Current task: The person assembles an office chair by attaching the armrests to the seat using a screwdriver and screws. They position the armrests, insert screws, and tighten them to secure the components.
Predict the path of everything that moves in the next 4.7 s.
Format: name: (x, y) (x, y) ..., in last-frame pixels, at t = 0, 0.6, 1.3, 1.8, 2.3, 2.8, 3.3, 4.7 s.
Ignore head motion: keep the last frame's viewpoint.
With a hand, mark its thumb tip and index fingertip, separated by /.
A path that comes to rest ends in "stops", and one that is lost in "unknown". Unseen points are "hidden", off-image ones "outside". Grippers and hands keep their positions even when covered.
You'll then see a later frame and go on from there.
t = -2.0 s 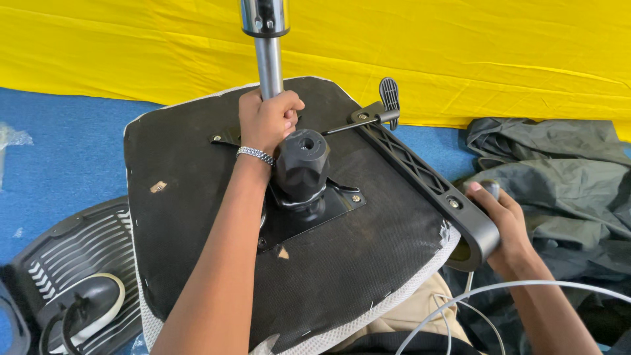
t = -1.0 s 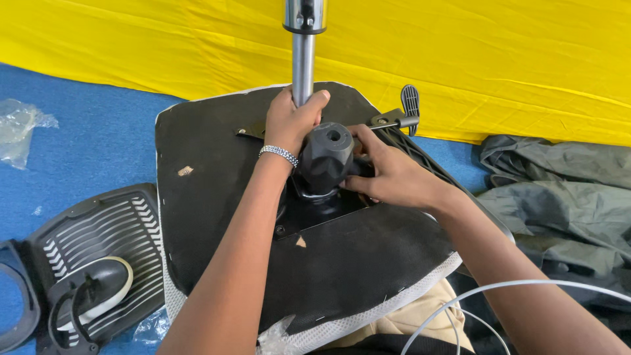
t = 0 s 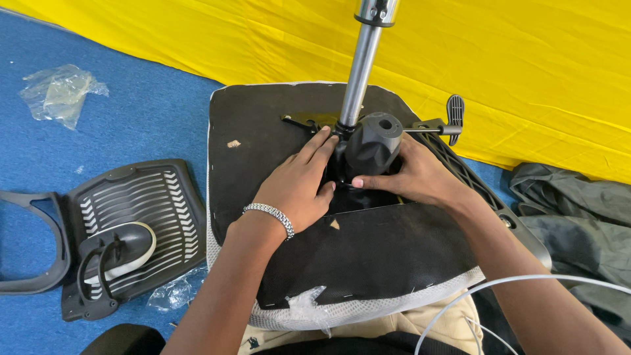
white mesh chair seat with gas lift and star base: (340, 207) (346, 203) (342, 192) (348, 194) (352, 186) (345, 177) (334, 181) (328, 175)
black-handled screwdriver: hidden hidden (457, 169) (415, 158) (422, 162) (423, 116) (343, 185) (206, 152)
left hand: (331, 187)/(331, 139) (331, 189)/(334, 141) (323, 183)/(347, 154) (323, 187)/(347, 157) (322, 191)/(348, 160) (325, 185)/(336, 137) (326, 183)/(314, 134) (191, 146)/(168, 135)
right hand: (357, 188)/(368, 147) (363, 188)/(372, 150) (421, 136)/(414, 122) (357, 117)/(342, 90) (347, 89)/(348, 100) (347, 77)/(350, 80) (247, 125)/(226, 108) (204, 152)/(218, 147)

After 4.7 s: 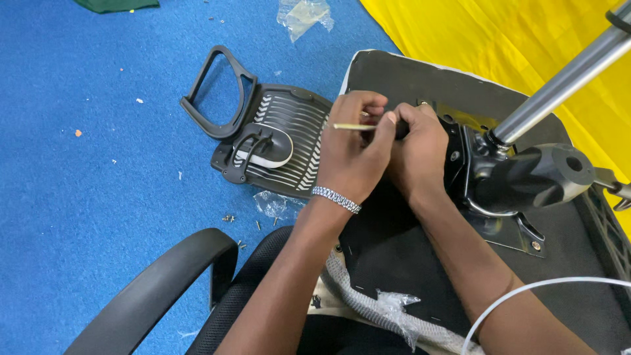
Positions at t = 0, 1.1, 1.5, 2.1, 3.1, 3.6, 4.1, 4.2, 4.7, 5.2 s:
white mesh chair seat with gas lift and star base: (473, 217) (445, 178) (439, 172) (442, 175) (433, 172) (442, 136) (446, 133) (442, 137) (432, 139) (435, 150)
black-handled screwdriver: (383, 127) (333, 126) (332, 123) (393, 82) (539, 64) (522, 38) (510, 20) (498, 34) (493, 31) (486, 112)
left hand: (393, 114)/(382, 96) (322, 123)/(326, 109) (323, 121)/(326, 107) (341, 130)/(345, 142) (332, 116)/(338, 123) (337, 85)/(344, 94) unknown
right hand: (381, 126)/(393, 130) (339, 127)/(334, 98) (337, 123)/(336, 99) (364, 83)/(356, 78) (561, 10)/(530, 10) unknown

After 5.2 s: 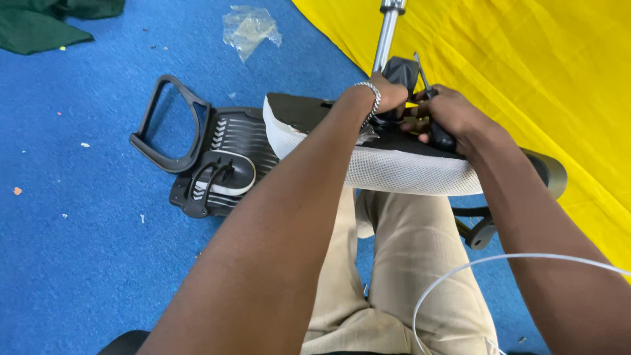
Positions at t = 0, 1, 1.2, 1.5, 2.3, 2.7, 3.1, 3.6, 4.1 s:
white mesh chair seat with gas lift and star base: (394, 148) (393, 115) (390, 112) (381, 118) (364, 128) (364, 130) (362, 129) (377, 133) (368, 136)
black-handled screwdriver: (432, 104) (424, 67) (425, 67) (424, 76) (411, 92) (397, 112) (390, 116) (392, 119) (367, 119)
left hand: (401, 107)/(381, 82) (400, 67)/(392, 68) (404, 71)/(387, 65) (394, 125)/(379, 88) (380, 130)/(381, 89) (358, 149)/(362, 100) (363, 148)/(370, 103) (369, 153)/(378, 109) (340, 134)/(344, 121)
right hand: (422, 107)/(414, 101) (416, 71)/(417, 75) (413, 71)/(412, 79) (410, 80)/(413, 82) (402, 104)/(411, 97) (388, 125)/(398, 115) (381, 126)/(396, 110) (387, 131)/(401, 121) (358, 128)/(361, 129)

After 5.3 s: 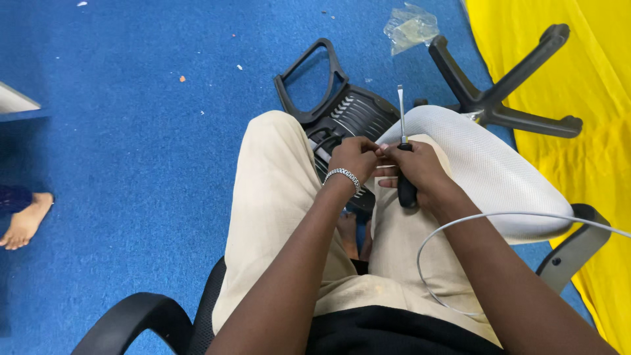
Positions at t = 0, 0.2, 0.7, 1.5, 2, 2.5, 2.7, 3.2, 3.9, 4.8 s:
black-handled screwdriver: (404, 150) (393, 141) (383, 134) (375, 132) (376, 129) (371, 122) (369, 120) (363, 119) (349, 116) (348, 128)
black plastic loop armrest: (312, 81) (312, 81) (312, 81) (312, 81) (312, 81) (312, 81) (312, 81) (312, 81) (312, 81) (309, 94)
left hand: (375, 152)/(376, 150) (362, 144)/(365, 142) (360, 136)/(360, 135) (353, 136)/(358, 137) (340, 110)/(341, 113) (323, 96)/(320, 110) (325, 111)/(322, 123) (310, 113)/(315, 124) (309, 125)/(309, 134) (295, 125)/(298, 138)
right hand: (386, 146)/(379, 153) (375, 137)/(369, 144) (364, 130)/(360, 138) (358, 128)/(355, 134) (365, 115)/(360, 119) (361, 115)/(357, 114) (356, 113)/(355, 110) (355, 111)/(351, 109) (343, 107)/(342, 108) (345, 118)/(340, 122)

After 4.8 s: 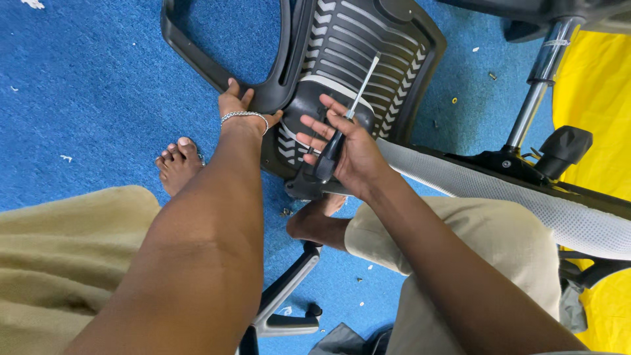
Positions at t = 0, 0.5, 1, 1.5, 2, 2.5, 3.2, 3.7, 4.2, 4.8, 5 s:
black-handled screwdriver: (343, 126) (343, 130) (346, 139) (382, 149) (447, 227) outside outside outside outside outside outside
black plastic loop armrest: (237, 39) (240, 45) (255, 56) (267, 101) hidden hidden hidden hidden hidden hidden hidden
left hand: (230, 77)/(245, 88) (241, 91)/(249, 97) (281, 122)/(281, 120) (293, 166)/(308, 151) (300, 209)/(306, 217) (483, 255)/(460, 284) outside/(404, 354) outside/(313, 353) outside/(279, 347) outside outside
right hand: (334, 110)/(323, 97) (333, 111)/(319, 99) (334, 126)/(323, 114) (373, 103)/(352, 118) (391, 246)/(370, 190) outside outside/(399, 321) outside/(359, 338) (340, 319)/(326, 315) (371, 354)/(357, 344) outside

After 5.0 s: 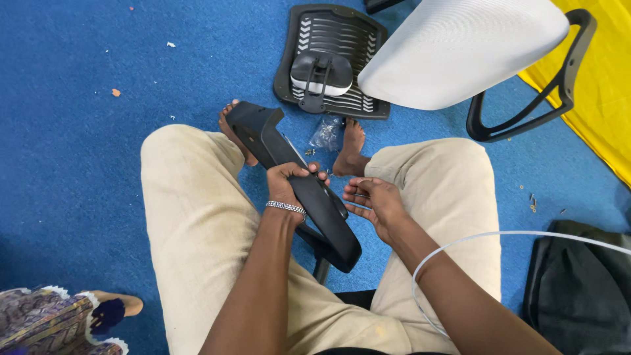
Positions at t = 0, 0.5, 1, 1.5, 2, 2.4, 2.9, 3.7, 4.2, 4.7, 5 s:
black-handled screwdriver: (317, 177) (341, 157) (322, 133) (321, 125) (312, 112) (286, 110) (266, 109) (260, 115) stops
black plastic loop armrest: (296, 187) (317, 165) (306, 148) (304, 137) (288, 117) (268, 131) (241, 125) (236, 129) stops
left hand: (302, 170)/(309, 169) (326, 145)/(332, 145) (313, 128)/(320, 130) (314, 122)/(320, 124) (296, 99)/(303, 102) (290, 105)/(283, 110) (281, 116)/(257, 117) (276, 125)/(248, 126) stops
right hand: (361, 182)/(352, 183) (379, 164)/(367, 165) (374, 144)/(362, 145) (373, 134)/(362, 134) (372, 119)/(362, 121) (350, 138)/(345, 138) (336, 165)/(332, 167) (328, 183)/(342, 187) (330, 190)/(336, 188) (329, 167)/(330, 160) (358, 167)/(355, 166)

